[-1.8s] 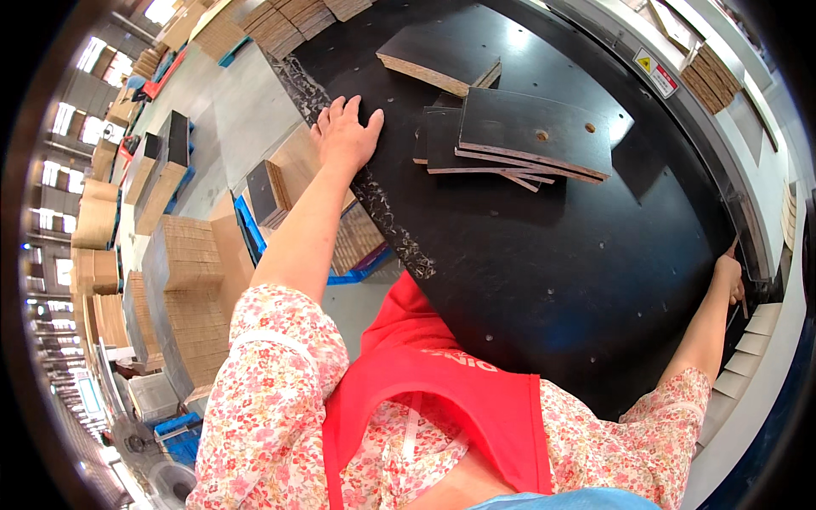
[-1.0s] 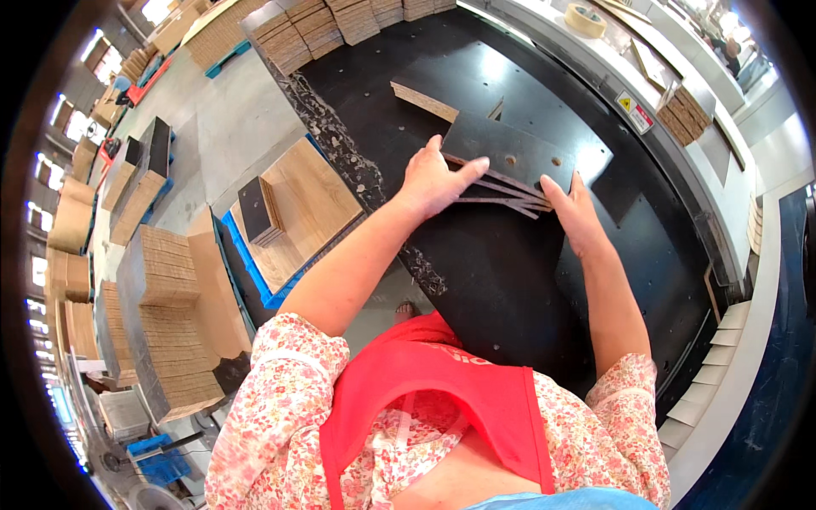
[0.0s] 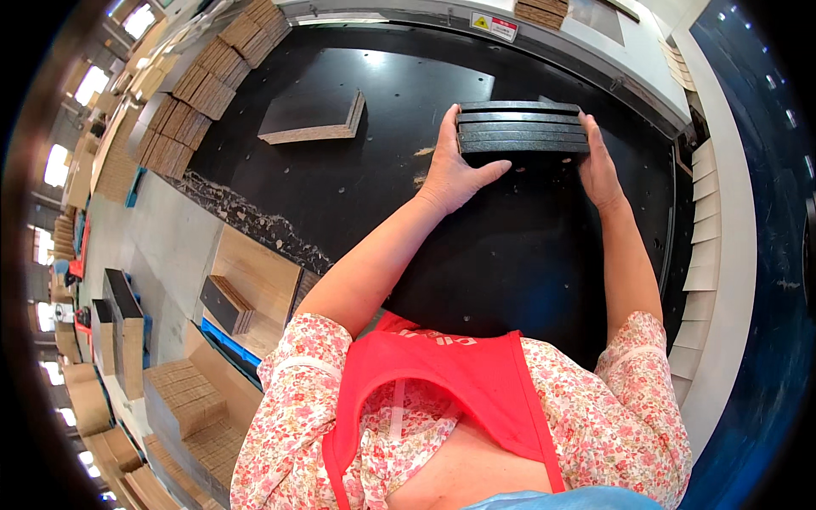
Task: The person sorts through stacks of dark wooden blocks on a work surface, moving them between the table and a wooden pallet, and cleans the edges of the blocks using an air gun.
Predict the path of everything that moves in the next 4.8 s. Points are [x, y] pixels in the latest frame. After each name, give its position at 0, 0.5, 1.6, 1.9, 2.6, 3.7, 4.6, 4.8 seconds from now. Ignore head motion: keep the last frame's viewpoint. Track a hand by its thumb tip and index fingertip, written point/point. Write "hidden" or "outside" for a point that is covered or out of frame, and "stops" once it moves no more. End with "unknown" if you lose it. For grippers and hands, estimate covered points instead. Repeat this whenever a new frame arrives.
stack of black drilled boards: [520, 130] [519, 133] [537, 132] [489, 67] [486, 86] [587, 162] [601, 137] [595, 106]
yellow air gun with long nozzle: hidden hidden [624, 405] [604, 395] [607, 356] [606, 352] [599, 341] [605, 366]
left hand: [506, 168]/[452, 102] [508, 147]/[460, 71] [528, 151]/[529, 93] [490, 93]/[476, 48] [487, 102]/[485, 52] [587, 187]/[616, 131] [594, 163]/[616, 104] [602, 132]/[587, 48]
right hand: [587, 126]/[569, 109] [587, 126]/[562, 114] [612, 394]/[625, 407] [593, 382]/[606, 365] [595, 366]/[598, 375] [594, 361]/[595, 368] [587, 352]/[589, 360] [594, 373]/[596, 376]

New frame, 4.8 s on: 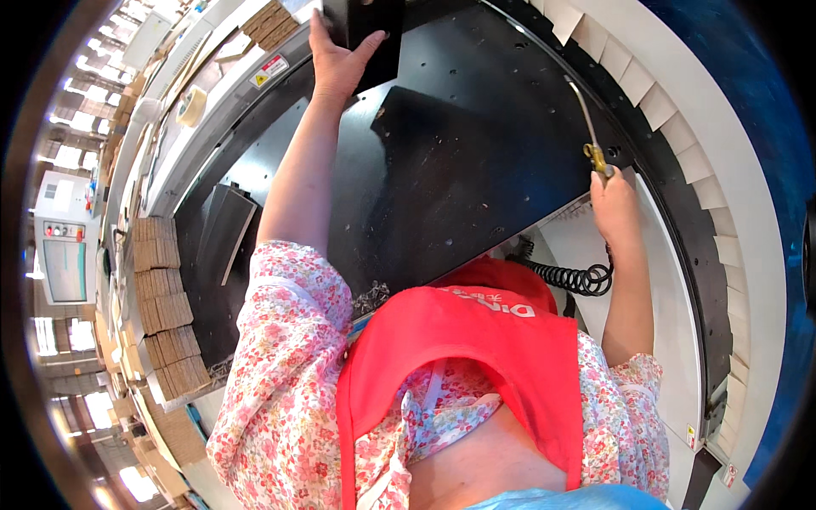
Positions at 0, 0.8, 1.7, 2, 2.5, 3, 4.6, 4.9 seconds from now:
stack of black drilled boards: [366, 32] [354, 50] [357, 114] [351, 112] [366, 46] [397, 63] [415, 88] [419, 87]
yellow air gun with long nozzle: [597, 158] [537, 215] [590, 186] [585, 156] [617, 160] [619, 203] [623, 191] [605, 194]
left hand: [383, 38]/[313, 13] [370, 62]/[337, 51] [367, 121]/[338, 71] [358, 120]/[320, 74] [357, 46]/[407, 23] [378, 55]/[422, 32] [410, 113]/[385, 49] [414, 107]/[388, 47]
right hand: [595, 171]/[602, 173] [544, 236]/[547, 225] [594, 208]/[601, 200] [584, 170]/[594, 169] [617, 176]/[625, 170] [617, 218]/[623, 207] [622, 207]/[629, 198] [605, 212]/[612, 202]

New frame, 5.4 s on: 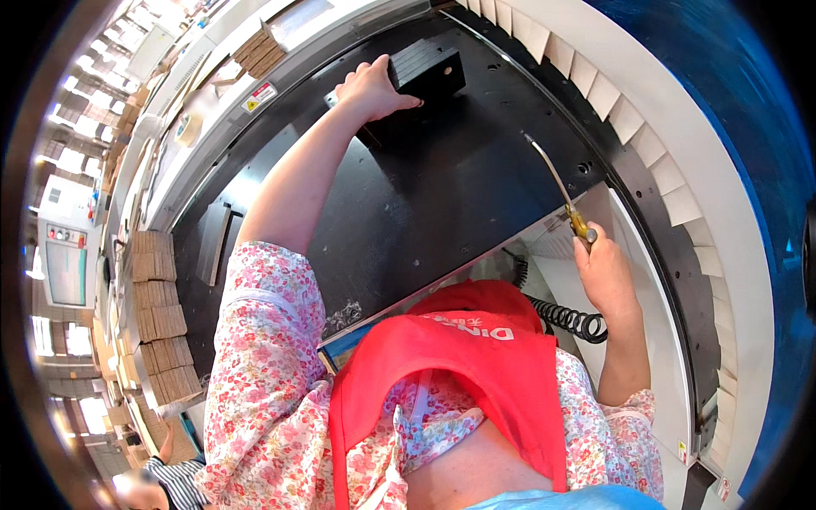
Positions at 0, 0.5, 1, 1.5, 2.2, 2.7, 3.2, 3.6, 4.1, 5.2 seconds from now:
stack of black drilled boards: [411, 87] [419, 75] [399, 74] [390, 69] [295, 109] [223, 219] [276, 193] [281, 191] [280, 188] [270, 222]
yellow air gun with long nozzle: [578, 223] [603, 241] [609, 244] [596, 248] [467, 310] [554, 204] [636, 171] [629, 166] [611, 182] [488, 225]
left hand: [419, 106]/[384, 55] [421, 92]/[394, 44] [389, 93]/[378, 39] [380, 61]/[419, 48] [285, 139]/[261, 87] [237, 248]/[193, 228] [308, 232]/[258, 210] [314, 220]/[273, 202] [312, 212]/[270, 190] [288, 260]/[243, 241]
right hand: [576, 241]/[588, 228] [594, 255]/[603, 244] [597, 257]/[605, 245] [589, 261]/[597, 250] [493, 312]/[493, 289] [571, 210]/[575, 204] [628, 171]/[621, 197] [620, 164]/[606, 164] [599, 180]/[606, 171] [286, 227]/[280, 202]

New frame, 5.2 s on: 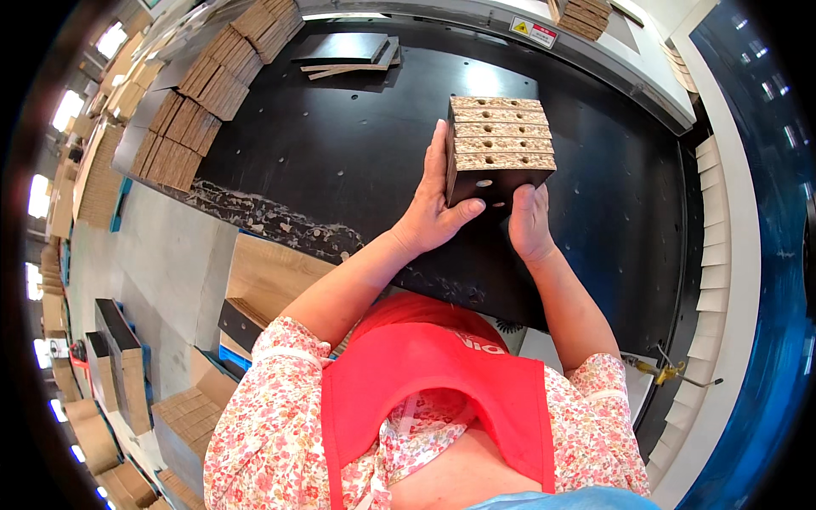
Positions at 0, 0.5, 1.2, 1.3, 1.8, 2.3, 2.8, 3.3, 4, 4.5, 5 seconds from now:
stack of black drilled boards: [497, 156] [491, 142] [232, 317] [233, 321] [236, 315] [239, 313] [244, 316] [244, 315] [239, 323] [240, 324] [236, 331]
short stack of black drilled boards: [242, 324] [242, 324] [242, 324] [242, 324] [242, 324] [242, 324] [242, 324] [242, 324] [256, 341] [252, 328] [247, 319]
left hand: [484, 207]/[436, 127] [484, 202]/[429, 141] [231, 325]/[236, 319] [232, 324]/[241, 327] [239, 315]/[252, 324] [243, 313]/[253, 324] [232, 313]/[242, 323] [225, 326]/[250, 314] [205, 342]/[225, 315] [214, 341]/[235, 315] [243, 355]/[255, 335]
right hand: [522, 186]/[511, 147] [517, 171]/[497, 158] [233, 298]/[235, 286] [230, 301]/[238, 295] [229, 302]/[243, 298] [231, 300]/[245, 295] [224, 280]/[238, 296] [236, 281]/[248, 304] [227, 278]/[240, 299] [231, 276]/[244, 298] [258, 313]/[262, 330]

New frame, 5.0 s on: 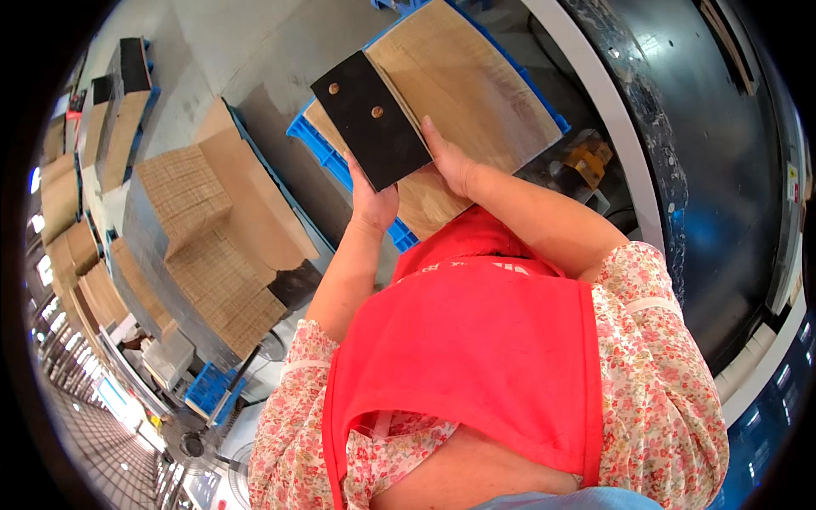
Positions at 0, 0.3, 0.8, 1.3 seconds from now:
loose pile of black boards: [729, 45] [729, 45] [721, 31] [705, 49]
short stack of black drilled boards: [398, 112] [416, 106] stops
left hand: [345, 152]/[374, 132] [307, 146]/[332, 134] [301, 206]/[291, 171] [546, 166]/[517, 112]
right hand: [425, 115]/[396, 133] [429, 139]/[431, 116] unknown

